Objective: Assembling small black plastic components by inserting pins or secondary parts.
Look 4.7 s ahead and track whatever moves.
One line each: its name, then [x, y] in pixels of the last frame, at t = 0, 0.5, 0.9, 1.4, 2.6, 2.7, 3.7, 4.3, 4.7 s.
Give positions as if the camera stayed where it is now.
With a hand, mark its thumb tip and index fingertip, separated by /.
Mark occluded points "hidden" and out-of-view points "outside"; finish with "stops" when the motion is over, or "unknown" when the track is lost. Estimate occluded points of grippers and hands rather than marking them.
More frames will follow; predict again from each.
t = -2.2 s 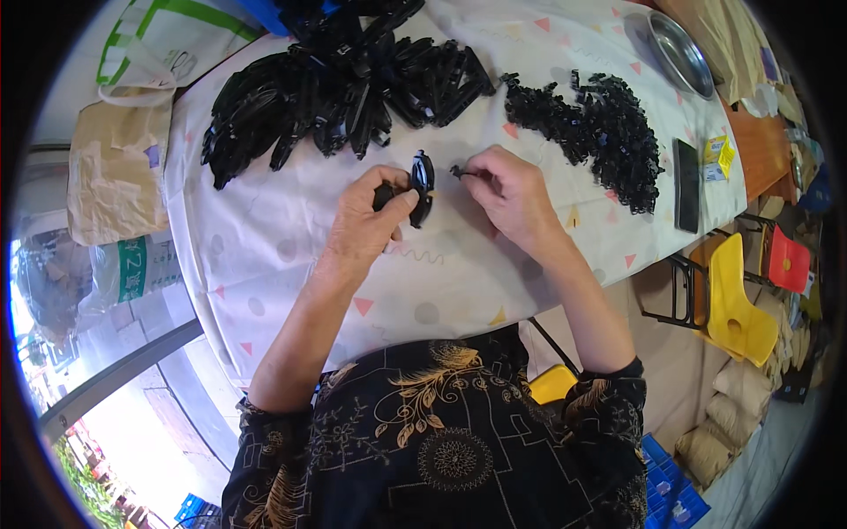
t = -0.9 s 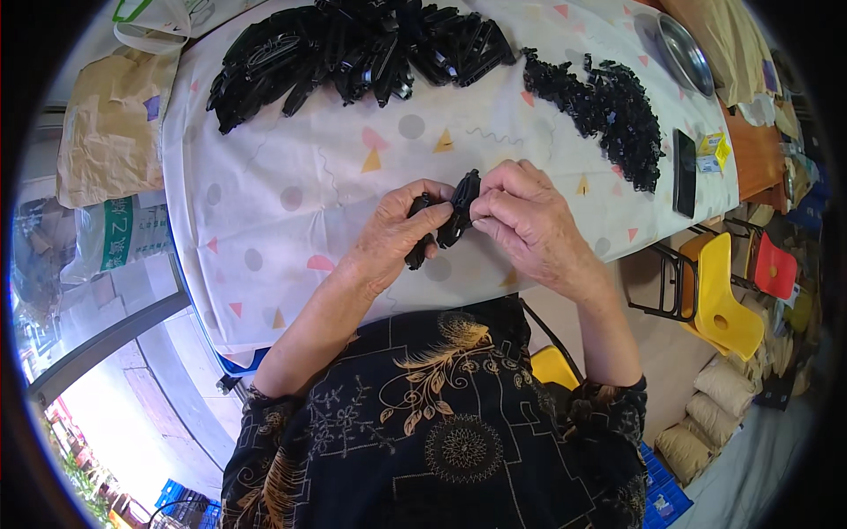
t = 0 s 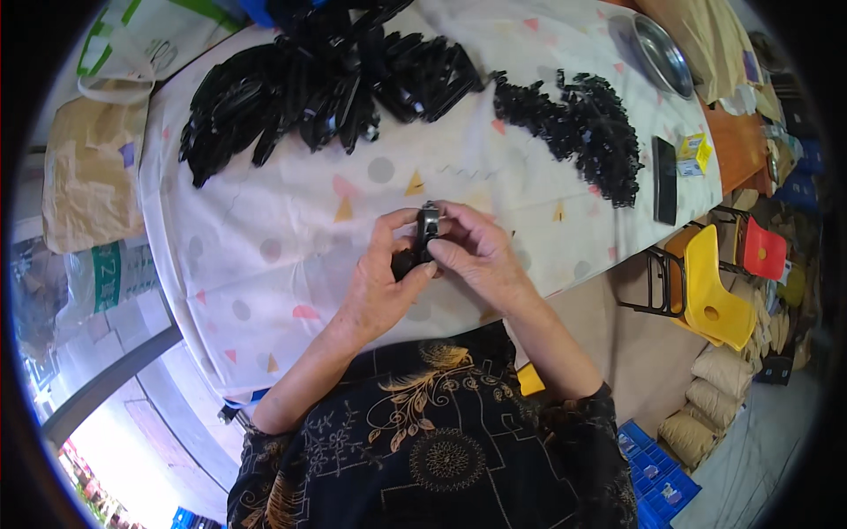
black oblong plastic casing: [402, 263] [405, 252] [366, 249] [320, 246] stops
black oblong plastic casing: [427, 233] [427, 228] hidden hidden [302, 217] stops
black oblong plastic casing: hidden hidden hidden hidden [442, 231] [442, 232] [433, 218] [322, 279] [322, 279]
black oblong plastic casing: hidden hidden hidden hidden [468, 67] [468, 67] [468, 67] [468, 67] [475, 94]
left hand: [428, 269]/[418, 217] [419, 259]/[416, 196] [311, 260]/[323, 243] [440, 105]/[455, 97] [429, 232]/[433, 214] [430, 233]/[434, 214] [437, 254]/[430, 187] [424, 117]/[449, 97] [456, 84]/[467, 82]
right hand: [431, 248]/[427, 209] [430, 238]/[425, 212] [534, 135]/[543, 120] [529, 138]/[532, 128] [468, 237]/[470, 240] [467, 237]/[470, 241] [431, 236]/[427, 211] [538, 124]/[540, 118] [529, 139]/[531, 125]

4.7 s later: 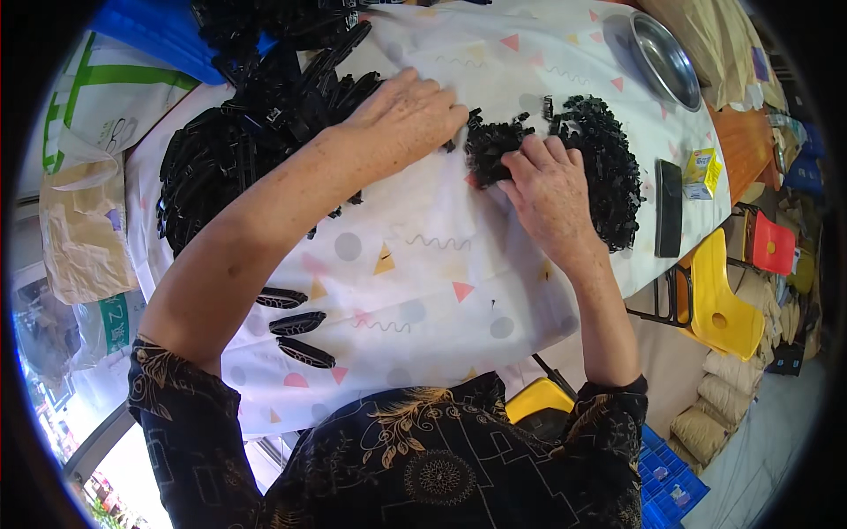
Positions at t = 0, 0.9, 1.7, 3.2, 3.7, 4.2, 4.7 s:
black oblong plastic casing: [279, 298] [279, 298] [279, 298] [279, 298] [248, 300] [221, 309] [221, 309]
black oblong plastic casing: [447, 138] [397, 346] [421, 384] [400, 311] [295, 317] [262, 329] [262, 329]
small black plastic clip: hidden [441, 339] [429, 369] hidden hidden hidden hidden
small black plastic clip: hidden hidden hidden hidden [477, 219] [452, 260] [429, 306]
left hand: [425, 128]/[439, 123] [391, 348]/[391, 327] [409, 367]/[432, 346] [409, 335]/[399, 270] [311, 324]/[319, 298] [303, 217]/[322, 192] [399, 310]/[396, 266]
right hand: [512, 184]/[513, 169] [452, 339]/[453, 356] [439, 367]/[435, 371] [401, 326]/[395, 291] [490, 224]/[483, 201] [456, 270]/[461, 253] [432, 316]/[437, 309]

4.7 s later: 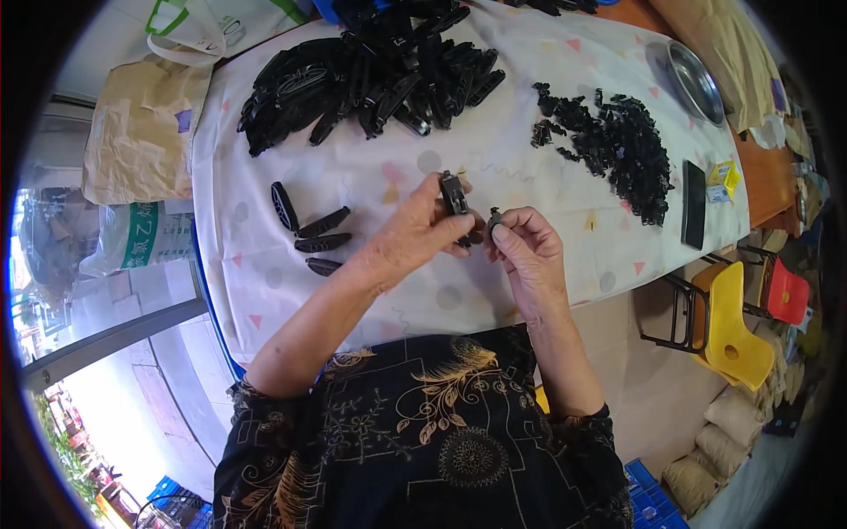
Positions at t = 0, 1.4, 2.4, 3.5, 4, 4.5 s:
black oblong plastic casing: [486, 87] [486, 87] [517, 108] [518, 222] [514, 222] [506, 213]
small black plastic clip: hidden hidden [559, 185] [525, 235] [524, 230] hidden
left hand: [469, 216]/[469, 186] [476, 236]/[473, 172] [496, 125]/[505, 114] [506, 226]/[506, 210] [501, 222]/[504, 213] [506, 239]/[499, 203]
right hand: [497, 229]/[501, 226] [469, 223]/[471, 198] [570, 178]/[567, 172] [529, 245]/[532, 237] [534, 232]/[530, 235] [520, 226]/[522, 218]

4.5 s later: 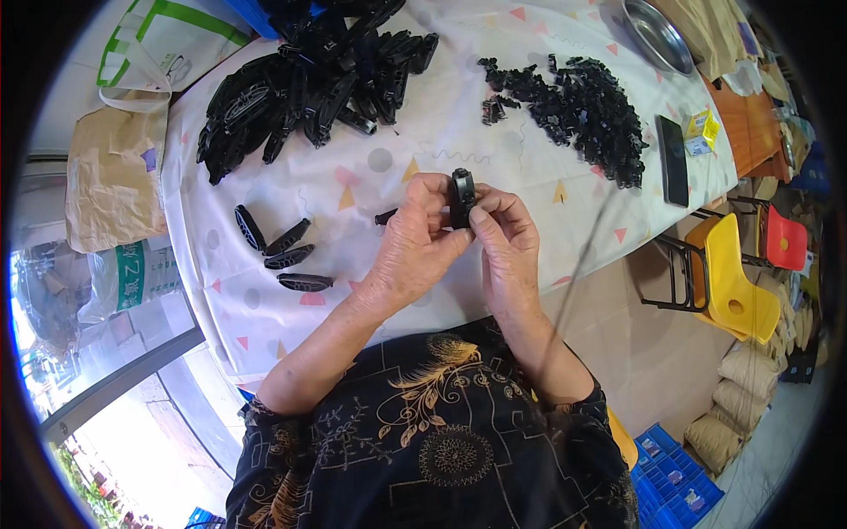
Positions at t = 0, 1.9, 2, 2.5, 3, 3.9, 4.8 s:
black oblong plastic casing: [461, 200] [404, 225] stops
black oblong plastic casing: hidden [459, 150] [471, 196] [485, 233] [491, 230] [482, 220] [346, 234]
small black plastic clip: hidden [514, 192] [518, 209] [518, 232] [512, 232] hidden hidden
left hand: [467, 226]/[455, 191] [454, 165]/[441, 149] [477, 201]/[465, 190] [484, 233]/[477, 226] [487, 234]/[489, 227] [482, 253]/[477, 188] [331, 106]/[317, 95]
right hand: [478, 211]/[480, 202] [524, 199]/[531, 193] [526, 221]/[534, 218] [519, 244]/[533, 243] [514, 249]/[525, 243] [479, 238]/[483, 199] [494, 154]/[497, 142]

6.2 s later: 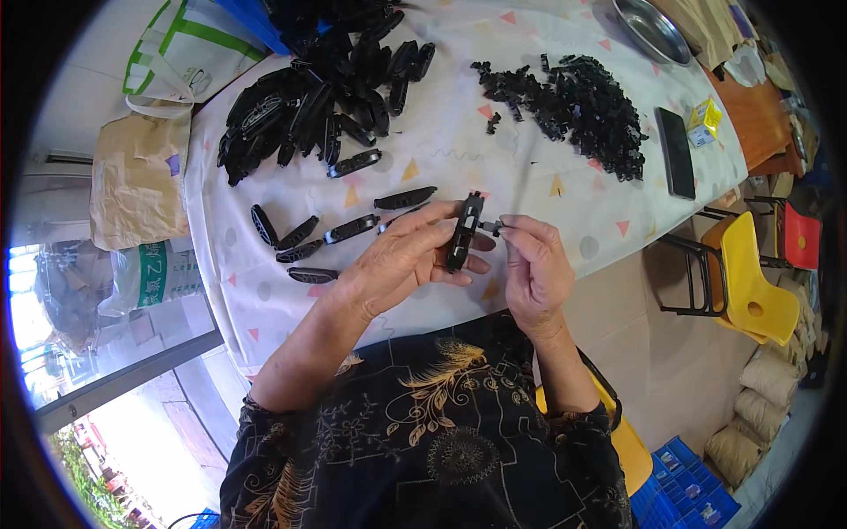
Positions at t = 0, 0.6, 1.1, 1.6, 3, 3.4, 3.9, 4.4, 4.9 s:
black oblong plastic casing: [464, 231] [466, 272] [459, 236] [447, 216] [365, 265] stops
black oblong plastic casing: [355, 163] [355, 163] [355, 163] [355, 163] [435, 179] [456, 212] [452, 221] [452, 231] [451, 236]
small black plastic clip: [491, 227] [473, 259] hidden hidden hidden hidden hidden hidden hidden
small black plastic clip: [494, 123] [494, 123] [494, 123] [494, 123] [476, 186] [472, 223] [468, 243] [466, 249] [460, 251]
left hand: [452, 222]/[475, 211] [464, 258]/[489, 244] [460, 264]/[468, 222] [454, 254]/[457, 198] [435, 200]/[423, 173] [458, 233]/[451, 196] [458, 262]/[451, 204] [453, 267]/[447, 212] [448, 271]/[444, 213]
right hand: [508, 239]/[506, 233] [489, 261]/[479, 253] [477, 251]/[485, 215] [453, 233]/[454, 211] [488, 185]/[486, 175] [489, 221]/[483, 212] [484, 240]/[480, 234] [475, 237]/[474, 237] [471, 251]/[474, 246]

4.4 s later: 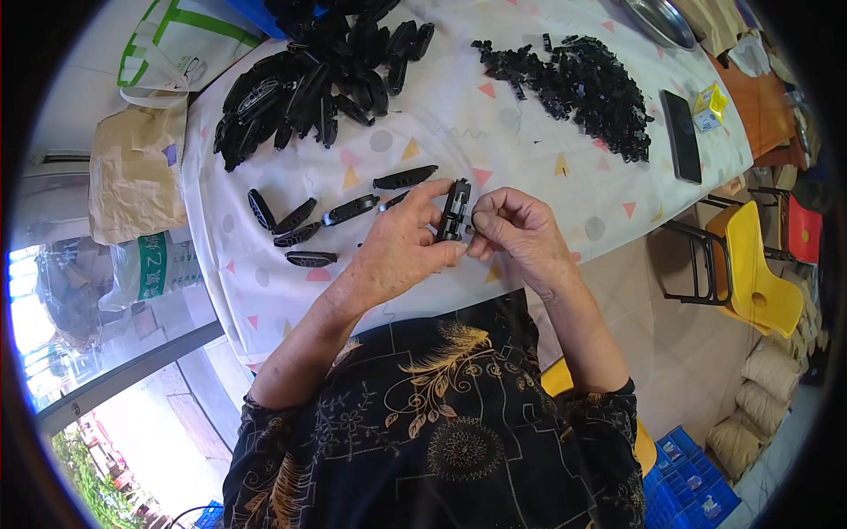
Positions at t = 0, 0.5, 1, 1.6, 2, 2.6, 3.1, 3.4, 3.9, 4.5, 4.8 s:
black oblong plastic casing: [454, 212] [453, 217] [449, 234] [451, 196] [445, 175] [437, 243] [398, 237] [398, 237] [398, 237] hidden hidden
black oblong plastic casing: hidden hidden hidden hidden hidden hidden [331, 119] [330, 125] [402, 146] [410, 149] [410, 151]
small black plastic clip: hidden hidden hidden hidden hidden [493, 112] [490, 116] [475, 131] [423, 161] [419, 152] hidden
left hand: [455, 248]/[448, 192] [450, 252]/[445, 194] [449, 258]/[451, 211] [452, 215]/[452, 156] [423, 190]/[434, 139] [426, 253]/[430, 202] [340, 142]/[318, 123] [335, 145]/[320, 136] [409, 172]/[396, 150] [419, 179]/[401, 129] [418, 180]/[397, 130]
right hand: [477, 217]/[476, 217] [474, 232]/[476, 226] [469, 237]/[466, 229] [445, 200]/[441, 176] [529, 99]/[537, 90] [502, 121]/[503, 111] [495, 120]/[498, 112] [481, 128]/[484, 131] [428, 166]/[433, 162] [422, 155]/[424, 155] [405, 167]/[404, 141]

